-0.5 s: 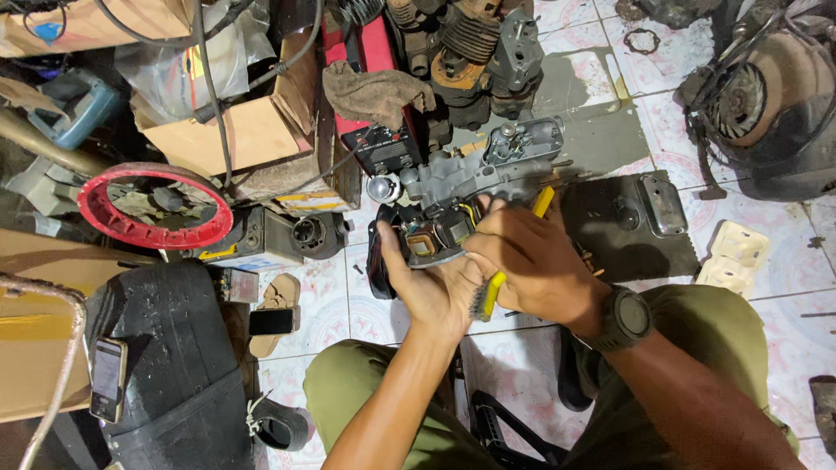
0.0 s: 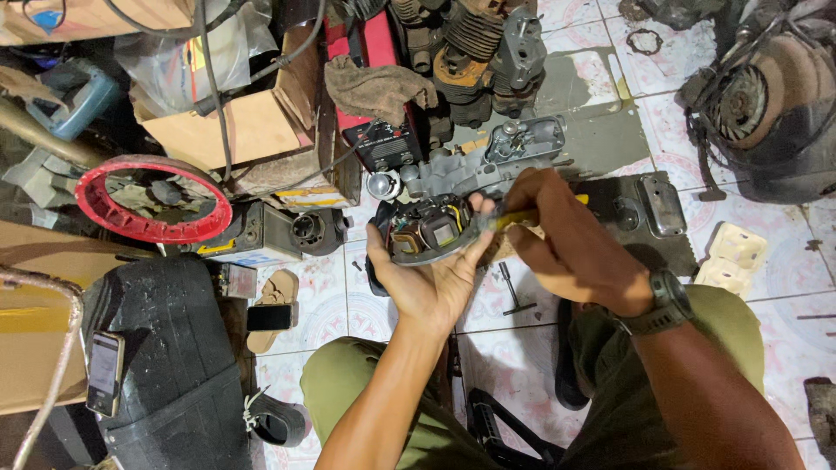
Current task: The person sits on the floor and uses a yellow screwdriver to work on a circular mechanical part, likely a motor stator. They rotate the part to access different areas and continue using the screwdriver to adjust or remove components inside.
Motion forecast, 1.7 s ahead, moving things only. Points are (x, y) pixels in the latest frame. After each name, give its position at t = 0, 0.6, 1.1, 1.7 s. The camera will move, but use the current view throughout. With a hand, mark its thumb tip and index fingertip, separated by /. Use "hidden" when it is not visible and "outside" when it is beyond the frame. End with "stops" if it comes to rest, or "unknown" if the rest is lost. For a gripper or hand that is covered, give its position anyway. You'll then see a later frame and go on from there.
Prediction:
right hand: (514, 228)/(514, 207) (494, 235)/(499, 241) (497, 244)/(498, 247) (486, 252)/(493, 261)

